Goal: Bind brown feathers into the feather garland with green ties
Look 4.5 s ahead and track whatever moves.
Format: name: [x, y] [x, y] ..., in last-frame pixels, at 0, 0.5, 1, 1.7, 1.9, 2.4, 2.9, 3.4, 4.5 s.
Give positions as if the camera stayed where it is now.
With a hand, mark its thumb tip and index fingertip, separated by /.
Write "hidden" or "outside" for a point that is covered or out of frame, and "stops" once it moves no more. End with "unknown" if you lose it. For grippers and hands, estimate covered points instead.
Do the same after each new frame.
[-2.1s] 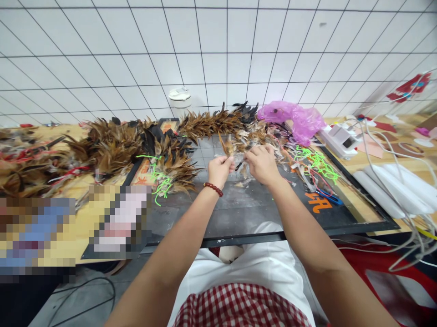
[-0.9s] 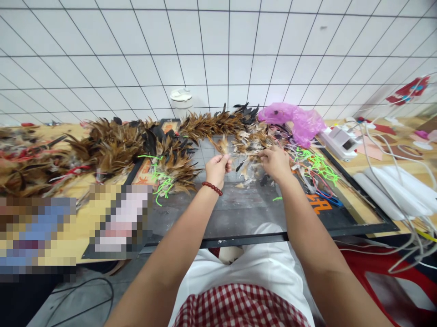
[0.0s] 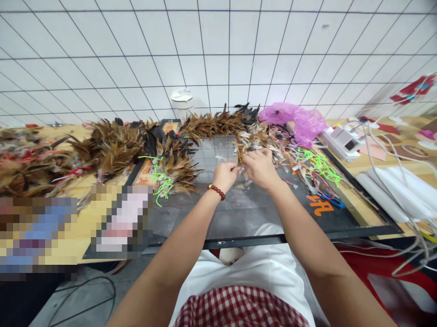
small bunch of brown feathers: [240, 154] [229, 149] [234, 154] [231, 151] [231, 152] [238, 153] [230, 148] [232, 150] [234, 150]
left hand: [241, 167]/[240, 173] [235, 159]/[234, 164] [239, 163]/[238, 167] [239, 161]/[236, 165] [239, 162]/[237, 166] [242, 165]/[241, 169] [235, 159]/[234, 163] [236, 161]/[237, 164] [241, 160]/[238, 166]
right hand: [247, 164]/[245, 164] [248, 173]/[242, 174] [245, 167]/[243, 168] [243, 163]/[242, 165] [244, 163]/[243, 164] [262, 153]/[258, 151] [258, 159]/[251, 157] [250, 160]/[247, 160] [245, 167]/[240, 158]

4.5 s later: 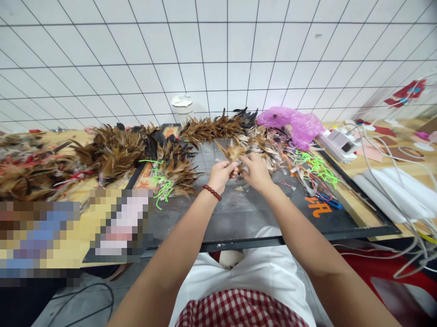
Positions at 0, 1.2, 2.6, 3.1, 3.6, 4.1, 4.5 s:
small bunch of brown feathers: [232, 153] [222, 150] [228, 154] [228, 151] [237, 156] [207, 148] [212, 148]
left hand: [240, 163]/[237, 169] [230, 161]/[230, 165] [236, 162]/[235, 164] [237, 160]/[234, 166] [244, 166]/[241, 170] [219, 153]/[219, 158] [223, 154]/[222, 160]
right hand: [244, 169]/[239, 161] [251, 160]/[246, 157] [240, 158]/[240, 160] [243, 156]/[247, 156] [245, 155]/[248, 155] [237, 169]/[233, 166] [236, 167]/[234, 165]

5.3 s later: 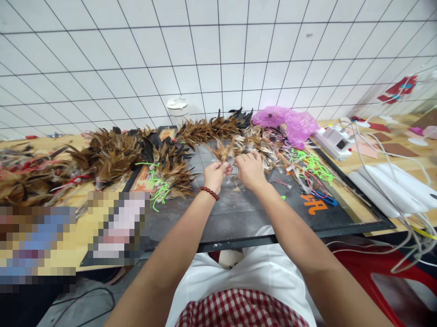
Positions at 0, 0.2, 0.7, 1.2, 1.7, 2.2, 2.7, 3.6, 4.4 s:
small bunch of brown feathers: [223, 153] [219, 152] [227, 155] [214, 153] [221, 154] [234, 159] [232, 158] [237, 155] [221, 153]
small black feather: hidden hidden hidden [221, 152] hidden hidden hidden [243, 159] [224, 153]
left hand: [229, 162]/[228, 165] [228, 161]/[227, 164] [235, 166]/[233, 171] [225, 159]/[224, 163] [229, 162]/[228, 166] [238, 171]/[235, 175] [241, 170]/[237, 175] [243, 171]/[241, 175] [230, 161]/[231, 164]
right hand: [238, 164]/[235, 164] [237, 158]/[234, 158] [234, 163]/[235, 166] [235, 170]/[231, 167] [235, 169]/[232, 170] [240, 166]/[234, 162] [238, 169]/[237, 171] [233, 166]/[241, 169] [247, 161]/[249, 163]

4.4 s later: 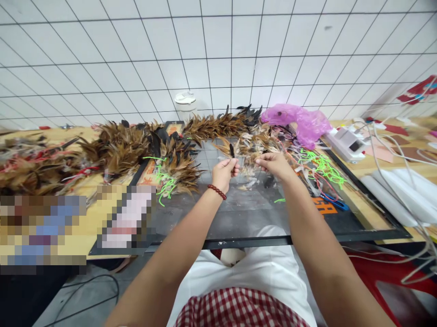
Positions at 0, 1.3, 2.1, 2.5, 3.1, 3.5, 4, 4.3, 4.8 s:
small bunch of brown feathers: [229, 150] [228, 151] [237, 154] [226, 150] [229, 150] [229, 145] [232, 146] [234, 148] [237, 150]
small black feather: [231, 150] [229, 150] [242, 156] [227, 150] [231, 150] [230, 145] [233, 147] [236, 149] [239, 152]
left hand: [237, 158]/[238, 161] [237, 159]/[237, 162] [244, 164]/[243, 170] [234, 158]/[234, 163] [235, 158]/[235, 163] [235, 152]/[234, 157] [238, 154]/[238, 158] [240, 156]/[240, 160] [241, 160]/[240, 165]
right hand: [255, 160]/[257, 162] [243, 170]/[245, 172] [243, 159]/[246, 161] [256, 163]/[249, 160] [245, 164]/[246, 167] [250, 156]/[252, 158] [249, 158]/[250, 155] stops

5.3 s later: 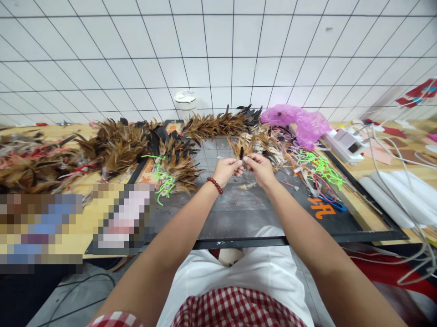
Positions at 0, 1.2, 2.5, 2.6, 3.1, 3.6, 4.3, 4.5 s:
small bunch of brown feathers: [239, 151] [224, 148] [240, 153] [241, 154] [239, 151] [225, 145] stops
small black feather: [241, 153] [222, 149] hidden hidden [241, 154] [226, 148] stops
left hand: [245, 161]/[243, 167] [233, 152]/[235, 156] [242, 163]/[242, 169] [243, 164]/[243, 171] [244, 161]/[242, 168] [233, 151]/[234, 156] stops
right hand: [244, 158]/[247, 163] [242, 162]/[246, 153] [248, 161]/[244, 162] [247, 162]/[243, 162] [244, 158]/[245, 163] [246, 167]/[242, 164] [248, 165]/[240, 153] [244, 165]/[242, 163]

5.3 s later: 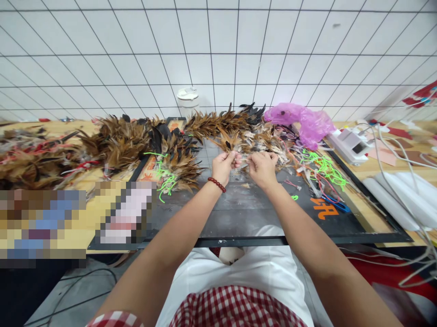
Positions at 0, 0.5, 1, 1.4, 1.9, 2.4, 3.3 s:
small bunch of brown feathers: [229, 144] [226, 143] [235, 147] [241, 150] [230, 144] [238, 149] [232, 145]
small black feather: [228, 145] [226, 145] [239, 149] [243, 153] [230, 146] [238, 149] [232, 147]
left hand: [236, 149]/[236, 154] [236, 149]/[236, 153] [241, 157]/[241, 161] [246, 160]/[245, 166] [236, 152]/[237, 156] [244, 158]/[245, 162] [238, 152]/[239, 157]
right hand: [251, 163]/[248, 163] [249, 160]/[242, 157] [252, 159]/[248, 160] [254, 156]/[250, 156] [251, 178]/[246, 176] [248, 159]/[252, 162] [253, 164]/[251, 165]

